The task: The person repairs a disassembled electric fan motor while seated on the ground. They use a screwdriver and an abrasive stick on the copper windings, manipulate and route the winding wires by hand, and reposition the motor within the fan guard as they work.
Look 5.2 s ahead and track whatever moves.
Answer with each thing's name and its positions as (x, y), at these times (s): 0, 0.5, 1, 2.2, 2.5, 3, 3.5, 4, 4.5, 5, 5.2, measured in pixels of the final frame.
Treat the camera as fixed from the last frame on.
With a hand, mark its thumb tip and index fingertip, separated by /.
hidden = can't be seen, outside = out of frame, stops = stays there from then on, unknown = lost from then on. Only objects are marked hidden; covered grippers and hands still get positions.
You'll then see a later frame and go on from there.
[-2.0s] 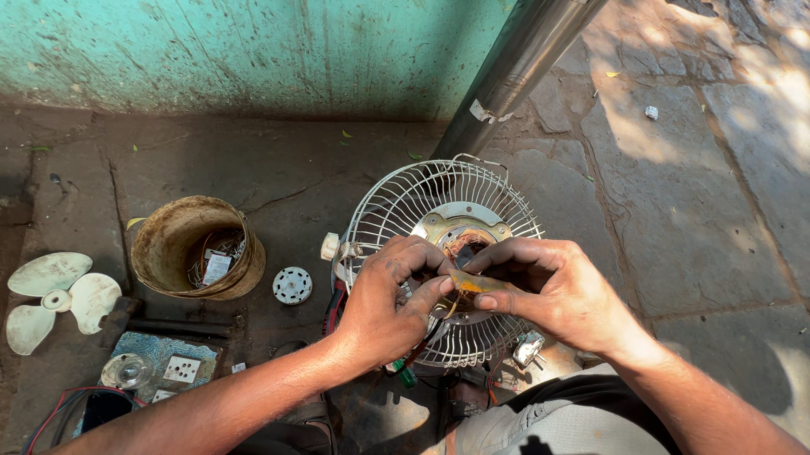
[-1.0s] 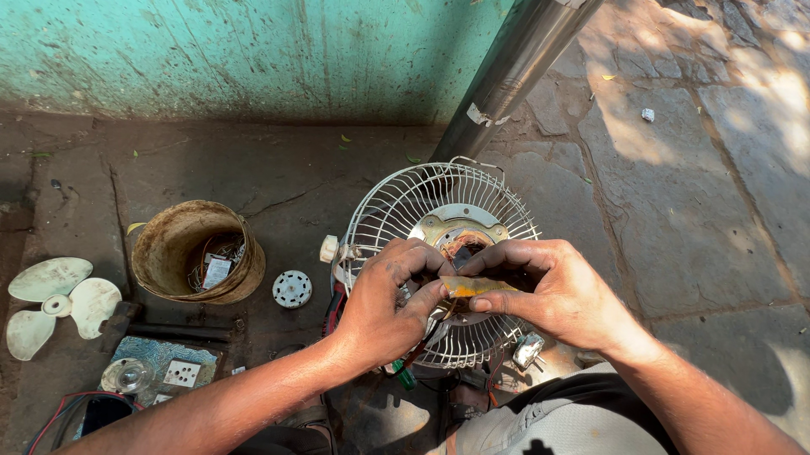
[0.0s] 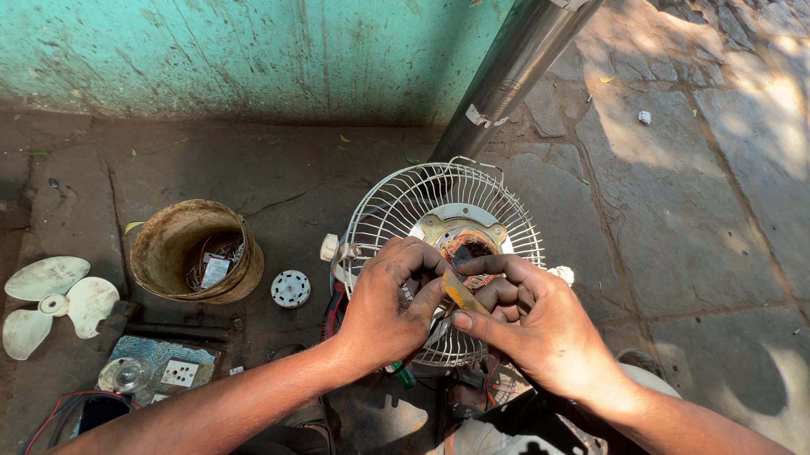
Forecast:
hacksaw blade with yellow tip: (468, 301) (464, 288) (524, 308) (485, 288) (537, 228) (510, 298) (481, 291) (477, 284) (508, 266) (483, 260) (480, 265)
right hand: (460, 321)/(460, 276) (458, 304)/(464, 281) (507, 281)/(507, 258) (489, 305)/(473, 277) (528, 249)/(540, 211) (510, 313)/(492, 270) (473, 313)/(470, 271) (470, 304)/(466, 275) (509, 284)/(506, 258) (481, 282)/(486, 248) (476, 285)/(479, 254)

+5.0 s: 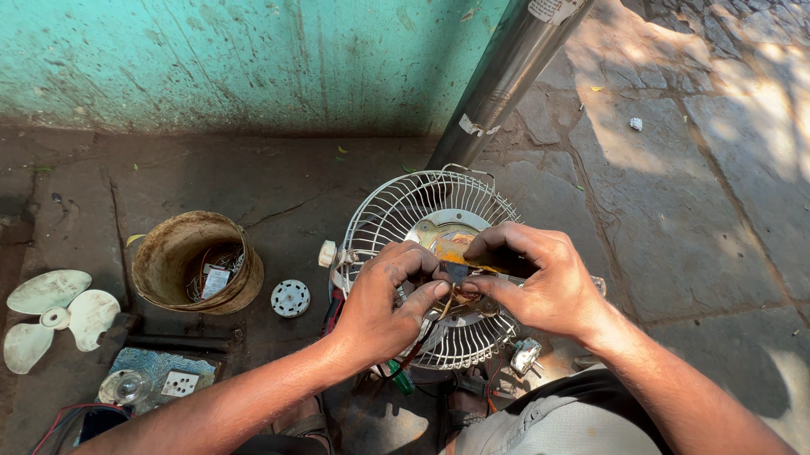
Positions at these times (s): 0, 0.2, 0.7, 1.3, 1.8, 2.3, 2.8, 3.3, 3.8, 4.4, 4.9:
hacksaw blade with yellow tip: (476, 264) (474, 269) (462, 274) (501, 255) (536, 211) (540, 210) (544, 206) (494, 259) (471, 268) (521, 289) (463, 299)
right hand: (474, 286)/(479, 253) (470, 289)/(472, 258) (465, 293)/(470, 266) (509, 270)/(509, 240) (473, 315)/(445, 287) (471, 316)/(444, 288) (484, 314)/(470, 294) (484, 277)/(493, 245) (464, 281)/(476, 259) (504, 298)/(507, 250) (452, 307)/(460, 279)

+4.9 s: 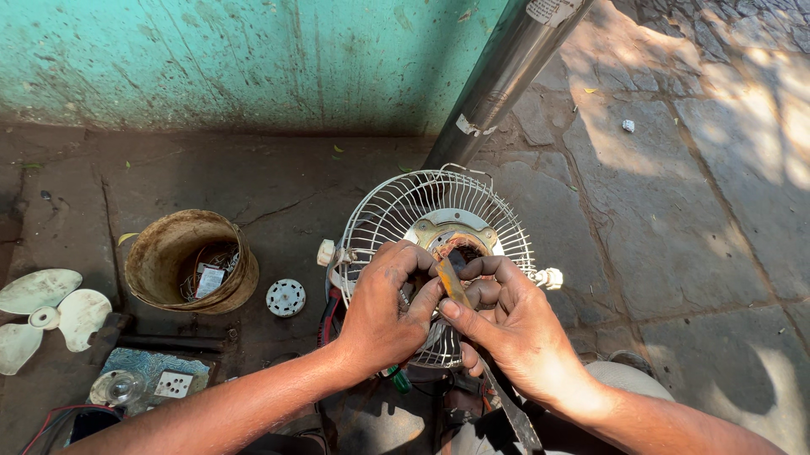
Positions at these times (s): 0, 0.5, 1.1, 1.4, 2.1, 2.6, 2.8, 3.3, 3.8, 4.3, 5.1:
hacksaw blade with yellow tip: (461, 298) (460, 296) (460, 291) (475, 282) (489, 278) (483, 284) (498, 279) (506, 251) (474, 258) (487, 258) (519, 247)
right hand: (450, 306)/(457, 278) (452, 305)/(460, 275) (452, 303)/(458, 282) (473, 296)/(477, 275) (485, 306)/(465, 267) (483, 306)/(468, 279) (498, 301)/(485, 273) (498, 265)/(486, 240) (480, 279)/(462, 240) (479, 303)/(445, 267) (504, 290)/(489, 256)

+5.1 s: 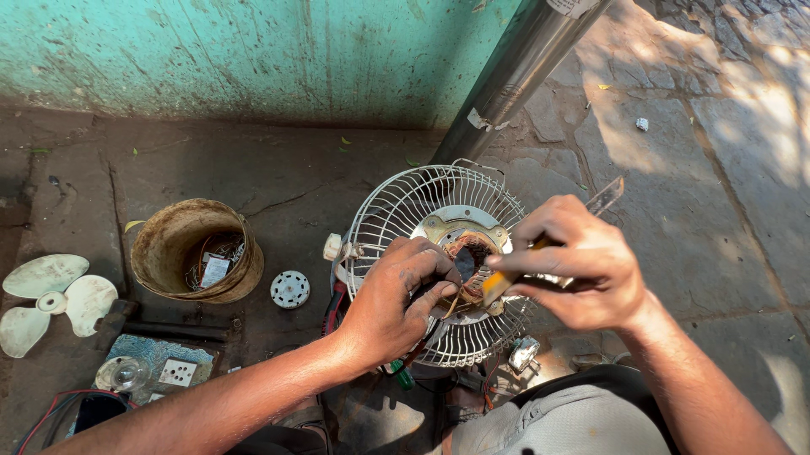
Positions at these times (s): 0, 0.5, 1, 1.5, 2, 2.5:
hacksaw blade with yellow tip: (532, 249) (527, 194) (479, 207) (500, 230) (501, 238) (501, 238)
left hand: (452, 293)/(451, 282) (439, 293)/(445, 270) (430, 324)/(422, 305) (445, 330)/(439, 311) (455, 323)/(457, 301) (453, 322)/(464, 296)
right hand: (513, 292)/(500, 257) (506, 208)/(524, 185) (478, 221)/(487, 211) (500, 210)/(507, 190) (505, 297)/(500, 268) (501, 295)/(503, 276)

